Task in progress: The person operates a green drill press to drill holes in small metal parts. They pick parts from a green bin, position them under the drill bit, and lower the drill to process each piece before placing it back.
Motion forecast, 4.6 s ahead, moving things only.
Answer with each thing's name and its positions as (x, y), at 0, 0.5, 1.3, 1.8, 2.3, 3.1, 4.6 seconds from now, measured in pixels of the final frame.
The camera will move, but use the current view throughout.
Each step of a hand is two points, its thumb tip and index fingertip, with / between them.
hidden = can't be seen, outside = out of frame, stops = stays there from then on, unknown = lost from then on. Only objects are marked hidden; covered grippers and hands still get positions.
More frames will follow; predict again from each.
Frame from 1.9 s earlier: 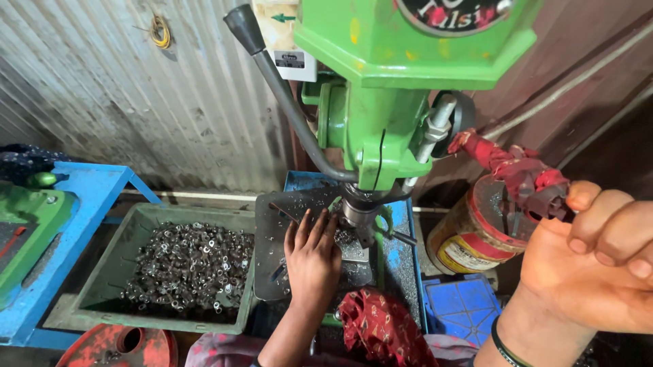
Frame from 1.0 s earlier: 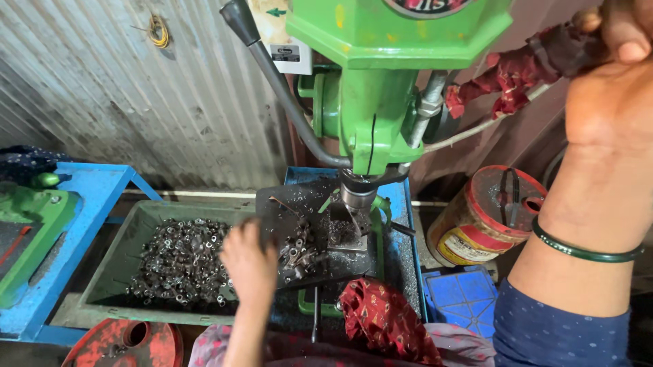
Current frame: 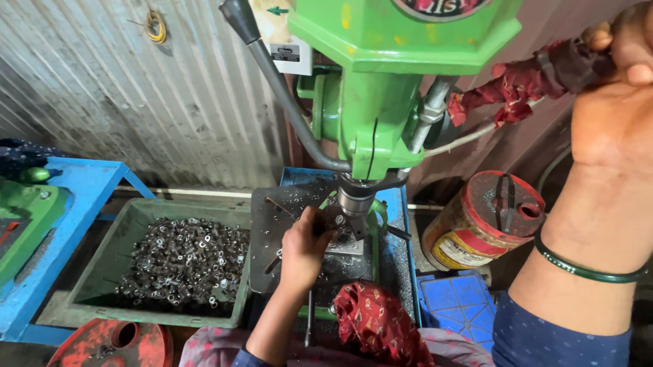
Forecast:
drill feed handle wrapped in red cloth: (527, 81) (522, 87) (500, 162) (519, 58) (518, 62) (504, 169) (524, 82)
left hand: (333, 234)/(323, 220) (342, 227)/(324, 212) (325, 221)/(297, 197) (328, 217)/(329, 230) (336, 230)/(329, 220) (327, 229)/(329, 215) (309, 238)/(299, 225)
right hand: outside/(644, 86) outside/(641, 107) outside/(611, 247) outside outside (651, 282)/(618, 273) outside/(637, 80)

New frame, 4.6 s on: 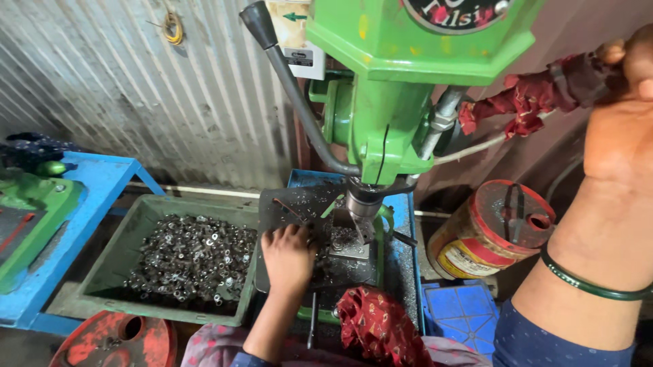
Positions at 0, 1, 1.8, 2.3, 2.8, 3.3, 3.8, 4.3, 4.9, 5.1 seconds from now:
drill feed handle wrapped in red cloth: (537, 93) (533, 126) (520, 160) (518, 65) (515, 65) (516, 71) (515, 70) (526, 135) (514, 178) (514, 173)
left hand: (314, 240)/(305, 227) (348, 231)/(336, 220) (320, 221)/(304, 206) (324, 221)/(327, 227) (335, 230)/(332, 222) (342, 235)/(335, 229) (338, 234)/(334, 224) (338, 230)/(337, 215) stops
right hand: outside/(652, 94) outside/(641, 167) outside/(635, 229) outside/(645, 20) outside/(652, 8) outside/(646, 22) outside/(648, 16) outside/(644, 197) outside/(612, 289) outside/(620, 278)

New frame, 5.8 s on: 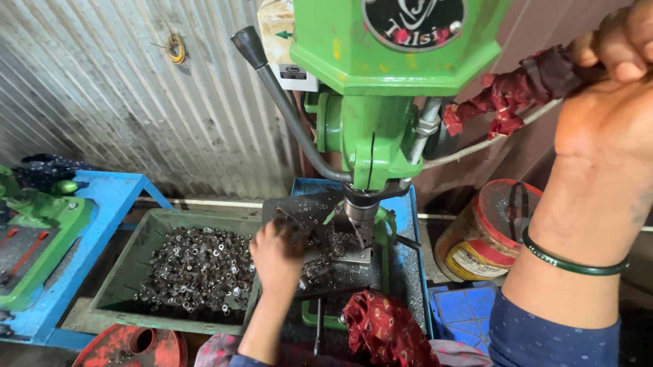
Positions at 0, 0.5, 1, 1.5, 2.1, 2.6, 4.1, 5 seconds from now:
drill feed handle wrapped in red cloth: (512, 92) (514, 94) (513, 93) (514, 108) (500, 179) (509, 85) (502, 175) (512, 108)
small metal part: hidden (313, 226) (343, 227) (343, 228) (342, 234) (342, 224) (346, 235) hidden
left hand: (300, 237)/(287, 223) (316, 240)/(311, 231) (340, 244)/(330, 229) (344, 239)/(331, 230) (342, 241)/(322, 217) (333, 222)/(331, 233) (337, 255)/(334, 217) (294, 259)/(282, 243)
right hand: outside/(626, 76) outside/(634, 84) outside/(630, 88) outside/(637, 130) outside/(609, 281) outside/(651, 61) (652, 280)/(604, 276) (649, 66)/(601, 98)

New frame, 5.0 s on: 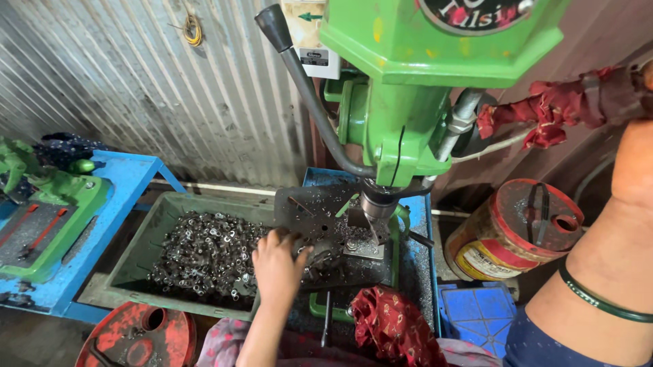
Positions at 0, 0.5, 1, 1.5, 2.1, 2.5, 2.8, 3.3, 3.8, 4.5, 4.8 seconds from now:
drill feed handle wrapped in red cloth: (556, 105) (558, 106) (557, 108) (538, 167) (530, 179) (548, 73) (546, 73) (548, 124) (531, 180) (561, 98) (559, 98)
small metal part: hidden (332, 229) (346, 223) (359, 233) (354, 235) (354, 217) (353, 224) (357, 225) (357, 224) hidden hidden
left hand: (305, 250)/(293, 234) (340, 237)/(331, 230) (352, 236)/(341, 229) (363, 250)/(346, 213) (355, 252)/(335, 208) (348, 216)/(347, 227) (342, 232)/(339, 224) (349, 232)/(348, 215) (351, 238)/(348, 214) (293, 215)/(294, 199) (316, 256)/(308, 244)
right hand: outside outside outside outside outside/(643, 294) outside outside outside outside/(649, 301) outside outside

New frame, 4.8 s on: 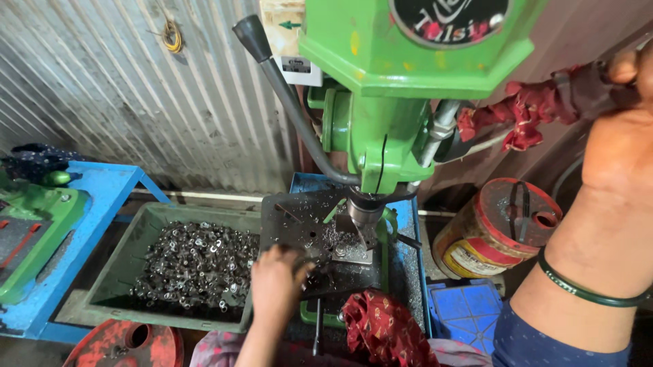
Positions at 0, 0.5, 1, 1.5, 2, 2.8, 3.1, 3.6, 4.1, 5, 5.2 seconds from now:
drill feed handle wrapped in red cloth: (535, 103) (533, 106) (531, 106) (513, 171) (508, 184) (519, 84) (519, 84) (525, 98) (506, 181) hidden hidden
small metal part: hidden (319, 238) (346, 228) (343, 229) (349, 241) (330, 231) (343, 233) (345, 227) (344, 230) (267, 204) hidden
left hand: (305, 263)/(297, 251) (327, 244)/(322, 234) (343, 238)/(329, 232) (350, 236)/(331, 212) (341, 238)/(308, 204) (325, 232)/(326, 229) (341, 244)/(334, 232) (342, 236)/(336, 227) (339, 237)/(334, 228) (266, 219)/(254, 204) (287, 267)/(266, 248)
right hand: outside/(637, 109) outside/(645, 117) outside outside/(647, 267) outside/(621, 299) outside outside/(649, 72) outside outside/(622, 294) unknown

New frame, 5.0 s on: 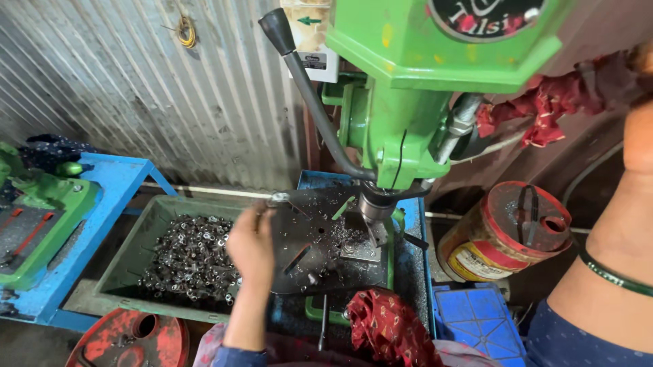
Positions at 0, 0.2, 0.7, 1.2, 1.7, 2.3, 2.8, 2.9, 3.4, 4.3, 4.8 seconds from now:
drill feed handle wrapped in red cloth: hidden hidden (553, 94) (546, 96) (547, 103) (525, 182) (549, 123) (543, 79) (539, 76) (540, 75) (556, 125)
small metal part: hidden hidden (334, 239) (352, 226) (359, 226) (356, 236) (349, 234) (355, 226) (350, 226) (353, 229) (359, 234)
left hand: (276, 214)/(264, 199) (294, 262)/(275, 243) (337, 251)/(328, 233) (342, 240)/(345, 225) (351, 240)/(355, 224) (349, 258)/(346, 227) (331, 229)/(330, 232) (344, 218)/(347, 228) (336, 226)/(335, 236) (348, 239)/(344, 227) (375, 263)/(347, 216)

